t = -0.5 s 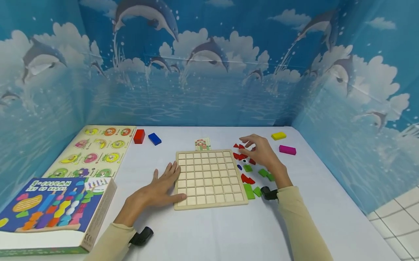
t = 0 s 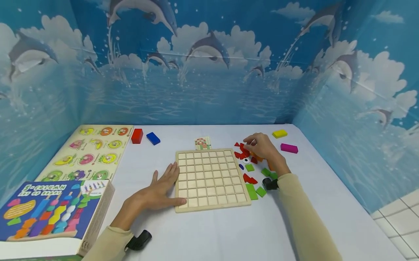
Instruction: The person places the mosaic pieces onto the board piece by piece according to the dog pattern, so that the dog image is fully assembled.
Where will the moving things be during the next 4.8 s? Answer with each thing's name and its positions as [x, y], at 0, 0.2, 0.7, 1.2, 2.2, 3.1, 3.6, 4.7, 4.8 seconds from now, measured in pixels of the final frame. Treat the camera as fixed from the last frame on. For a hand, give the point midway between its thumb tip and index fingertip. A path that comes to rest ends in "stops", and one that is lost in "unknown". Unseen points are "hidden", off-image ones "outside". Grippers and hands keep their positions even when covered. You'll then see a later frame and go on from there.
red quarter-circle tile: [242, 146] [242, 146] [240, 145] [235, 146] [192, 155] stops
right hand: [250, 144] [248, 144] [247, 145] [241, 144] [197, 151] [195, 152] [202, 145] [253, 149] [256, 151]

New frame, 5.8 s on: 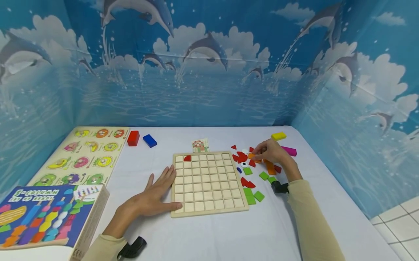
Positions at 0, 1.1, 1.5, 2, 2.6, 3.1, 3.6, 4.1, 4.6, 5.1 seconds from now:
orange square tile: [251, 156] [243, 152] [223, 155] [200, 157] [194, 157] stops
right hand: [260, 156] [251, 149] [230, 151] [208, 152] [203, 154] [203, 156] [213, 148] [238, 145] [246, 152] [246, 154]

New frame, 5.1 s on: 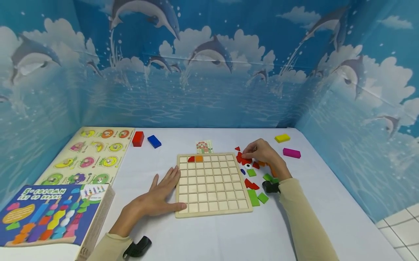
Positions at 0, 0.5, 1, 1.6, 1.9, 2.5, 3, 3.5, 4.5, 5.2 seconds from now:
red quarter-circle tile: [239, 158] [239, 158] [238, 157] [240, 158] [242, 157] [230, 155] [211, 156] [207, 159] stops
right hand: [249, 155] [246, 155] [244, 156] [247, 158] [248, 157] [237, 153] [216, 154] [213, 157] [241, 147] [244, 149]

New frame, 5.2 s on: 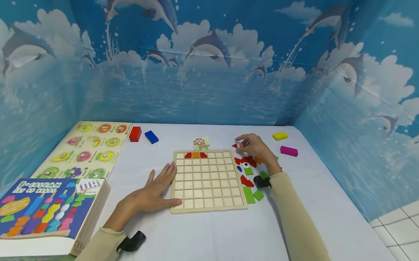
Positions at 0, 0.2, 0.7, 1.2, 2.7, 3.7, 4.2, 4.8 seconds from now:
red quarter-circle tile: [238, 161] [238, 161] [237, 160] [237, 158] [183, 162] stops
right hand: [242, 146] [243, 154] [244, 161] [244, 160] [188, 158] [187, 163] [208, 156] [248, 158]

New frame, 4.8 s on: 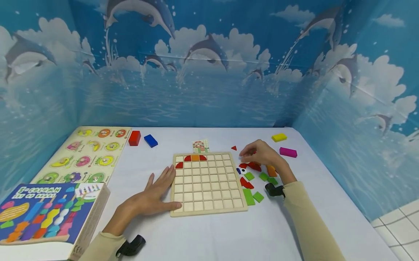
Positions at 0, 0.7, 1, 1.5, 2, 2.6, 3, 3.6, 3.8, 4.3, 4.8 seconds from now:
white round eye tile: [245, 159] [246, 161] [246, 158] [241, 153] [234, 156] [212, 165] [192, 163] [187, 165] stops
right hand: [247, 159] [252, 161] [251, 159] [246, 153] [241, 156] [217, 162] [196, 161] [191, 161] [194, 161] [195, 156] [205, 152]

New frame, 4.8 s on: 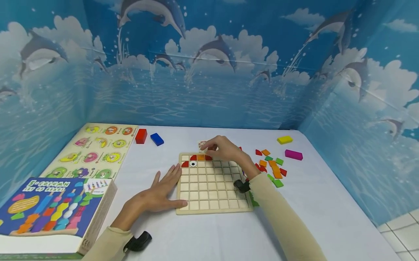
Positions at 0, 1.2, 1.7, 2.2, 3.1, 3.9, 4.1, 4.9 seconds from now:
small red triangle tile: [240, 149] [240, 149] [240, 149] [240, 149] [246, 154] [223, 159] [212, 161] [201, 165]
right hand: [211, 152] [257, 169] [251, 155] [246, 149] [254, 155] [230, 157] [220, 159] [207, 163]

